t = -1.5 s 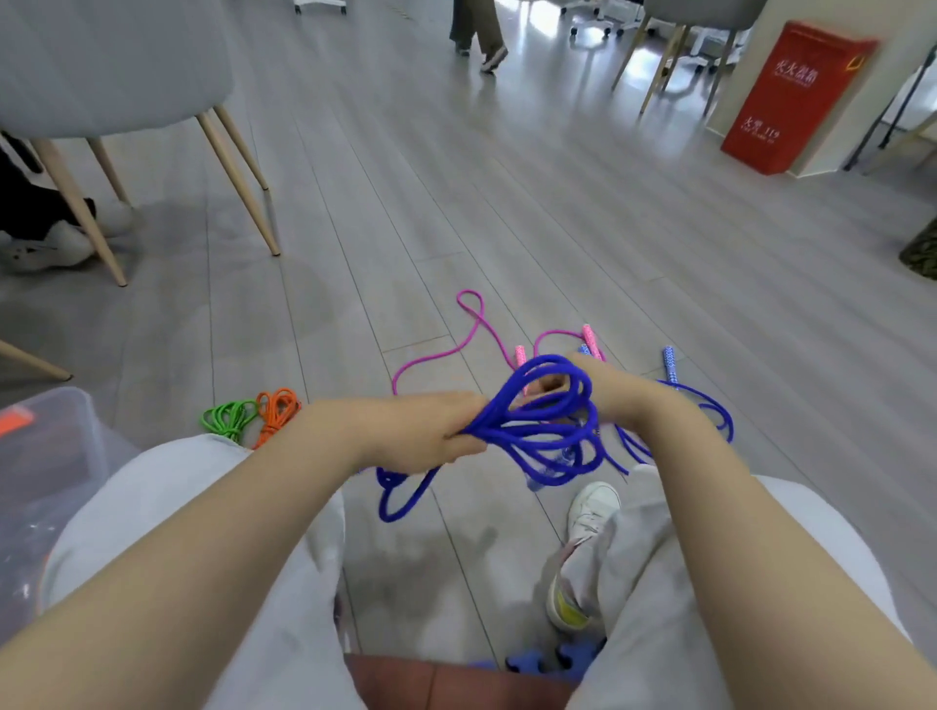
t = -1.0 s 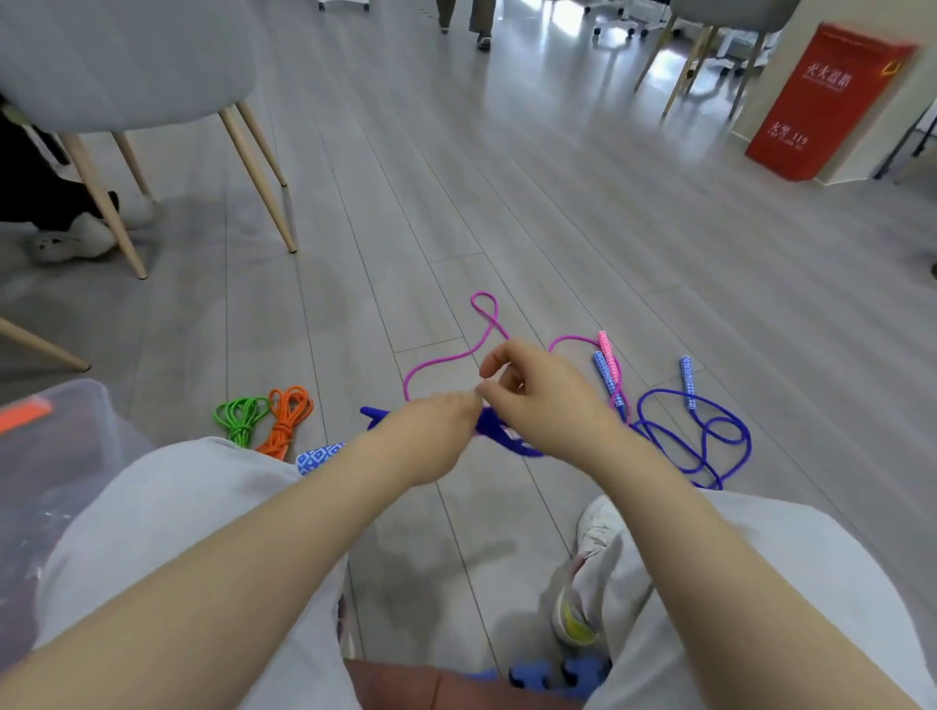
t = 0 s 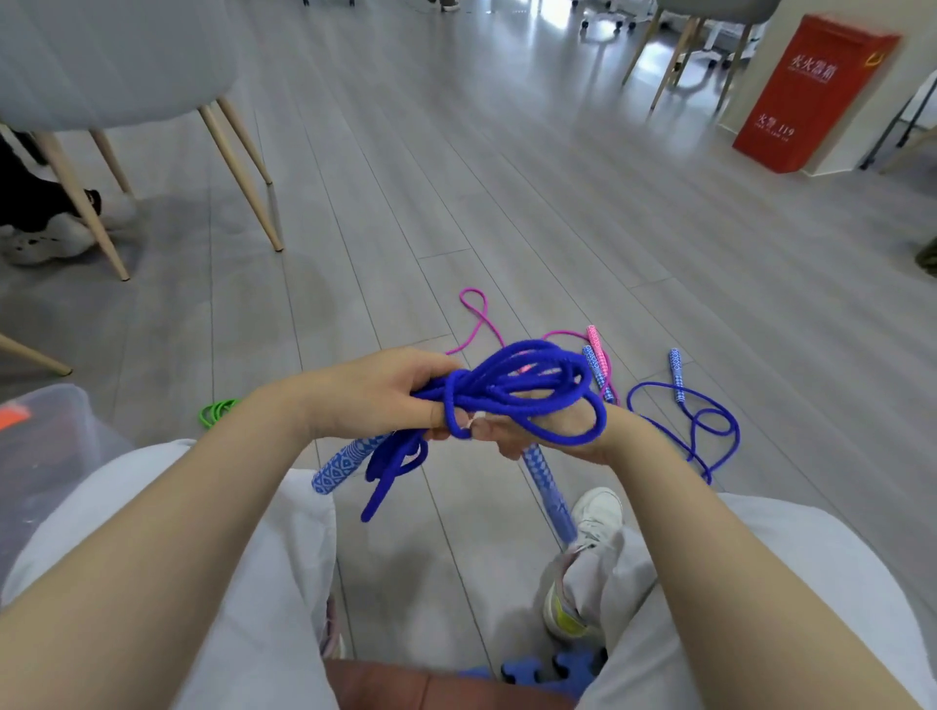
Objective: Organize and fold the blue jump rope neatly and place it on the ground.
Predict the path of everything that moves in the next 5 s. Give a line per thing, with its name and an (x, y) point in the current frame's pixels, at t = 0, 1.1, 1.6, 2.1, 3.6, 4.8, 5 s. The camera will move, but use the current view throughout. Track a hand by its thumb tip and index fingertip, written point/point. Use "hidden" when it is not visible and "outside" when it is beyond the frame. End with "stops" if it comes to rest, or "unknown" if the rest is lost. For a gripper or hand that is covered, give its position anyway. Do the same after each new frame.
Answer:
blue jump rope with patterned handles: (468, 398) (487, 455) (476, 464) (451, 377) (471, 337) (465, 352) (465, 349)
left hand: (470, 423)/(480, 412) (459, 455)/(466, 452) (457, 468)/(456, 463) (456, 387)/(459, 384) (453, 364)/(491, 328) (447, 369)/(486, 347) (447, 368)/(486, 344)
right hand: (476, 425)/(493, 445) (496, 411)/(489, 411) (491, 386)/(491, 378) (469, 382)/(455, 359) (462, 401)/(470, 342) (487, 398)/(464, 364) (491, 393)/(466, 354)

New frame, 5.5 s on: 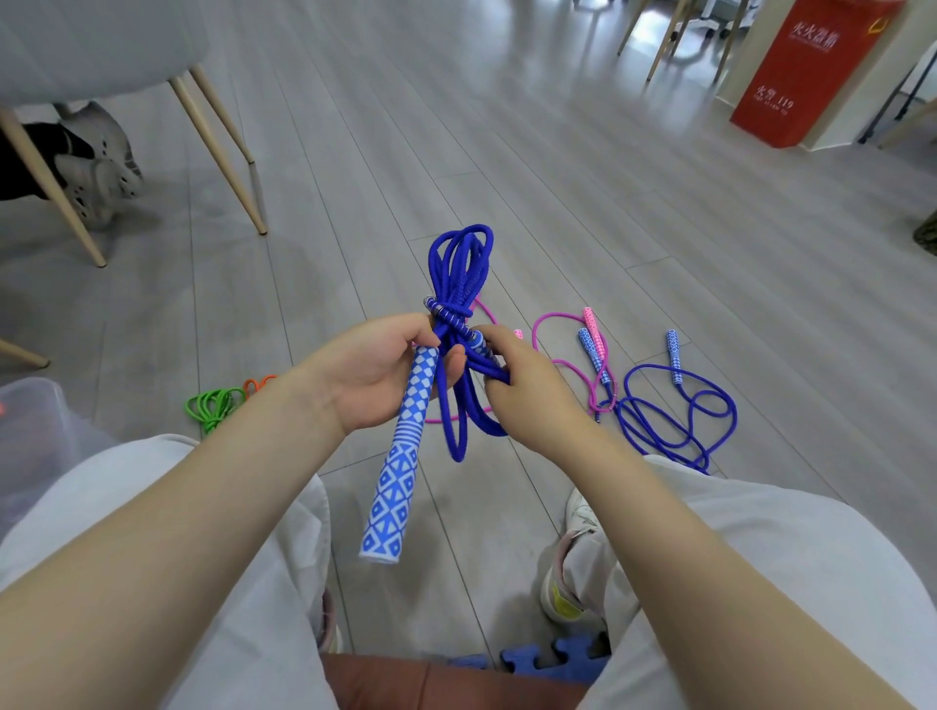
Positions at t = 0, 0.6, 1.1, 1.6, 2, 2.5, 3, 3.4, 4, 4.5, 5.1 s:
blue jump rope with patterned handles: (454, 340) (451, 342) (470, 338) (471, 329) (467, 320) (480, 334) (485, 336) (501, 310) (482, 322) (457, 356) (423, 340)
left hand: (442, 348)/(472, 324) (436, 353)/(468, 329) (458, 366)/(486, 319) (453, 354)/(475, 306) (456, 327)/(457, 304) (469, 398)/(479, 418) (456, 409)/(473, 393) (487, 383)/(493, 355) (490, 412)/(493, 356) (408, 270)/(501, 321) (405, 274)/(412, 278)
right hand: (503, 381)/(463, 332) (451, 408)/(450, 349) (493, 384)/(479, 344) (478, 379)/(472, 344) (487, 362)/(470, 327) (496, 343)/(483, 304) (507, 355)/(497, 310) (530, 329)/(510, 295) (515, 338)/(492, 319) (490, 390)/(457, 373) (493, 388)/(504, 351)

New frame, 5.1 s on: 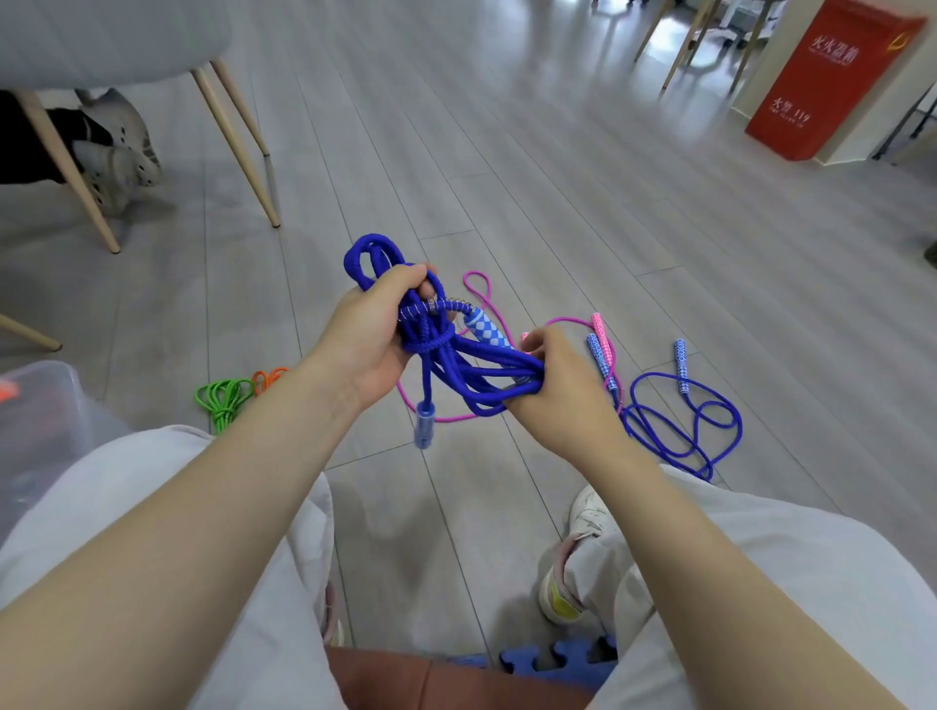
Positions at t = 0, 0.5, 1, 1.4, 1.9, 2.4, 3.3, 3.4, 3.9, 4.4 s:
blue jump rope with patterned handles: (442, 340) (452, 338) (404, 327) (343, 309) (359, 300) (350, 303) (440, 312) (462, 298) (441, 297) (366, 331)
left hand: (428, 274)/(436, 279) (419, 304)/(438, 278) (363, 244)/(369, 268) (276, 236)/(265, 249) (292, 226)/(281, 239) (287, 232)/(278, 242) (425, 265)/(435, 288) (455, 297)/(462, 320) (438, 335)/(438, 340) (353, 361)/(355, 357)
right hand: (509, 390)/(521, 355) (528, 378)/(529, 358) (493, 384)/(521, 378) (499, 394)/(543, 430) (516, 396)/(548, 442) (503, 403)/(526, 428) (442, 319)/(430, 311) (462, 305)/(448, 298) (444, 280)/(430, 279) (368, 326)/(357, 320)

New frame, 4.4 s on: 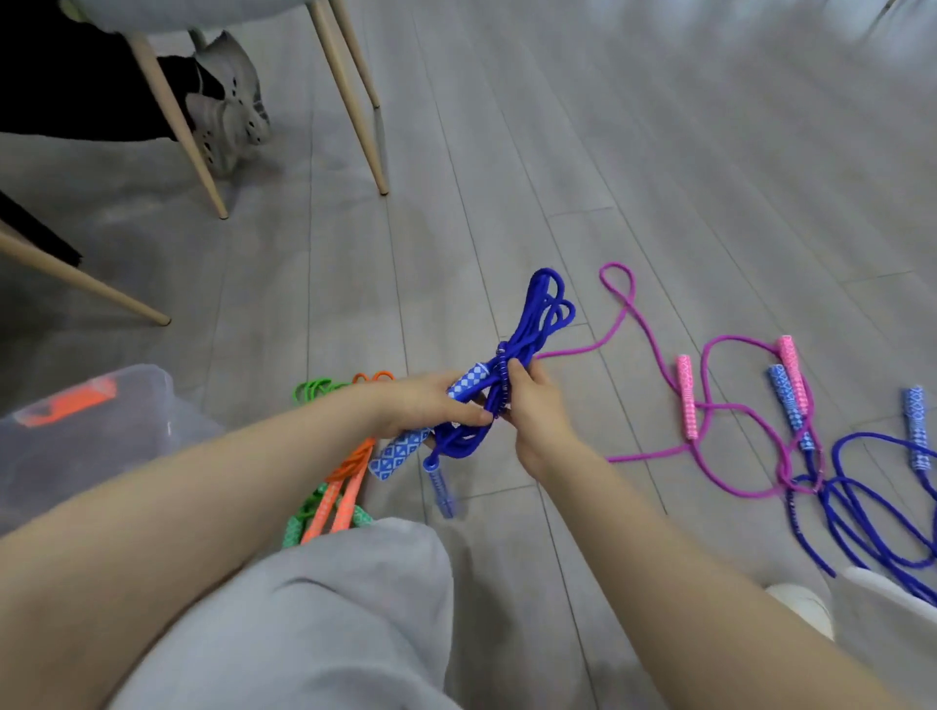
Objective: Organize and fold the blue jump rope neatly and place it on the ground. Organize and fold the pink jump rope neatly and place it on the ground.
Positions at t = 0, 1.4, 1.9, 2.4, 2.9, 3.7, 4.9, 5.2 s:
blue jump rope with patterned handles: (505, 369) (456, 397) stops
pink jump rope: (666, 395) (654, 392) (661, 407) (668, 407) (799, 550) (786, 537) (791, 572) (781, 548)
left hand: (492, 419)/(492, 410) (495, 429)/(502, 407) (516, 454)/(528, 436) (553, 412)/(569, 392) (883, 540)/(878, 423) (576, 265)/(636, 318) (854, 516)/outside (834, 488)/(914, 493)
right hand: (511, 366)/(496, 355) (670, 436)/(677, 419) (660, 462)/(663, 474) (695, 406)/(699, 425) (897, 495)/(874, 513) outside outside/(915, 643) (926, 675)/outside

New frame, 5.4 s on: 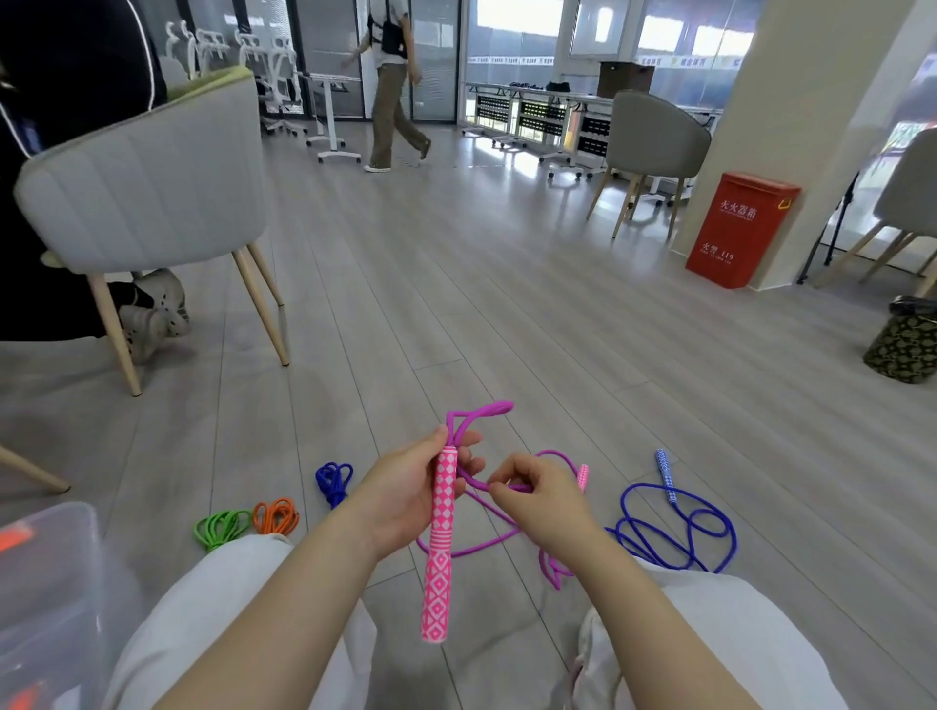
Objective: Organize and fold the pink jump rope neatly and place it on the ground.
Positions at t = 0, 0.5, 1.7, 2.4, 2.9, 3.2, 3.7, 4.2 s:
pink jump rope: (461, 483) (444, 457) (488, 479) (453, 475) (428, 450) (454, 464) (461, 472) (420, 446)
left hand: (446, 427)/(480, 440) (359, 382)/(374, 389) (487, 462)/(512, 464) (432, 412)/(450, 426) (400, 413)/(410, 418) (457, 455)/(464, 445) (473, 442)/(481, 453) (399, 399)/(411, 406)
right hand: (493, 487)/(491, 494) (519, 459)/(543, 484) (504, 463)/(490, 471) (551, 431)/(554, 472) (537, 440)/(520, 449) (484, 462)/(473, 478) (477, 478)/(470, 499) (521, 473)/(536, 501)

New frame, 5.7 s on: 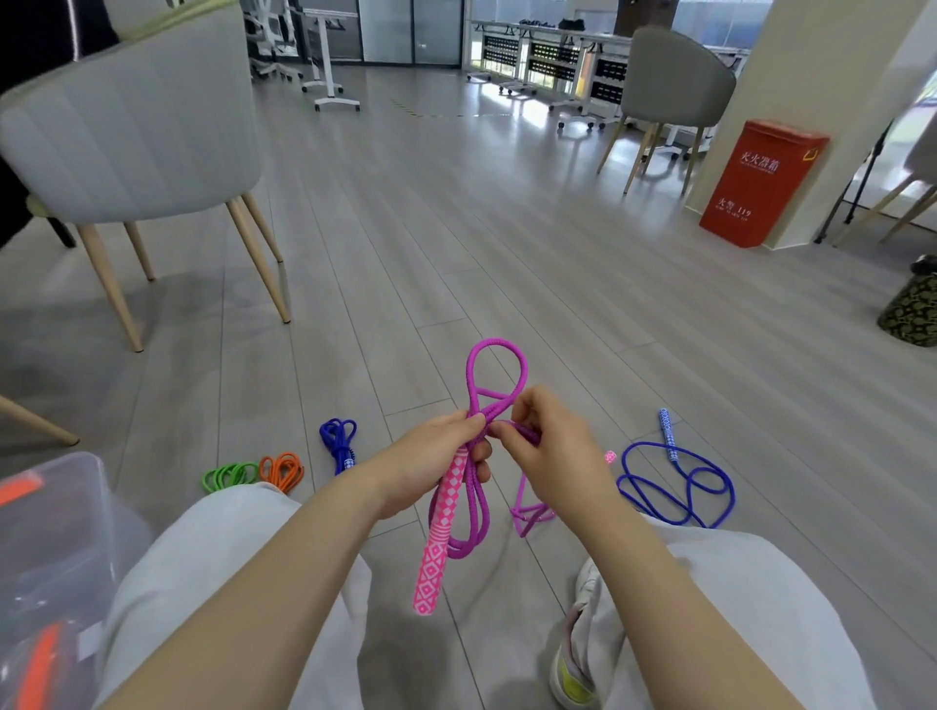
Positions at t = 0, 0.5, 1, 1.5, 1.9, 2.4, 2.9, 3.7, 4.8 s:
pink jump rope: (473, 447) (449, 415) (441, 422) (453, 422) (432, 406) (467, 424) (483, 426) (378, 397) (466, 464)
left hand: (486, 415)/(504, 432) (442, 379)/(469, 383) (431, 376)/(459, 380) (447, 369)/(462, 383) (418, 350)/(431, 360) (474, 397)/(495, 410) (490, 407)/(511, 418) (347, 337)/(364, 345) (480, 426)/(499, 438)
right hand: (492, 422)/(519, 423) (440, 474)/(474, 484) (440, 492)/(472, 494) (480, 455)/(475, 423) (488, 449)/(480, 442) (502, 400)/(505, 395) (497, 400)/(506, 401) (524, 491)/(524, 496) (483, 453)/(487, 454)

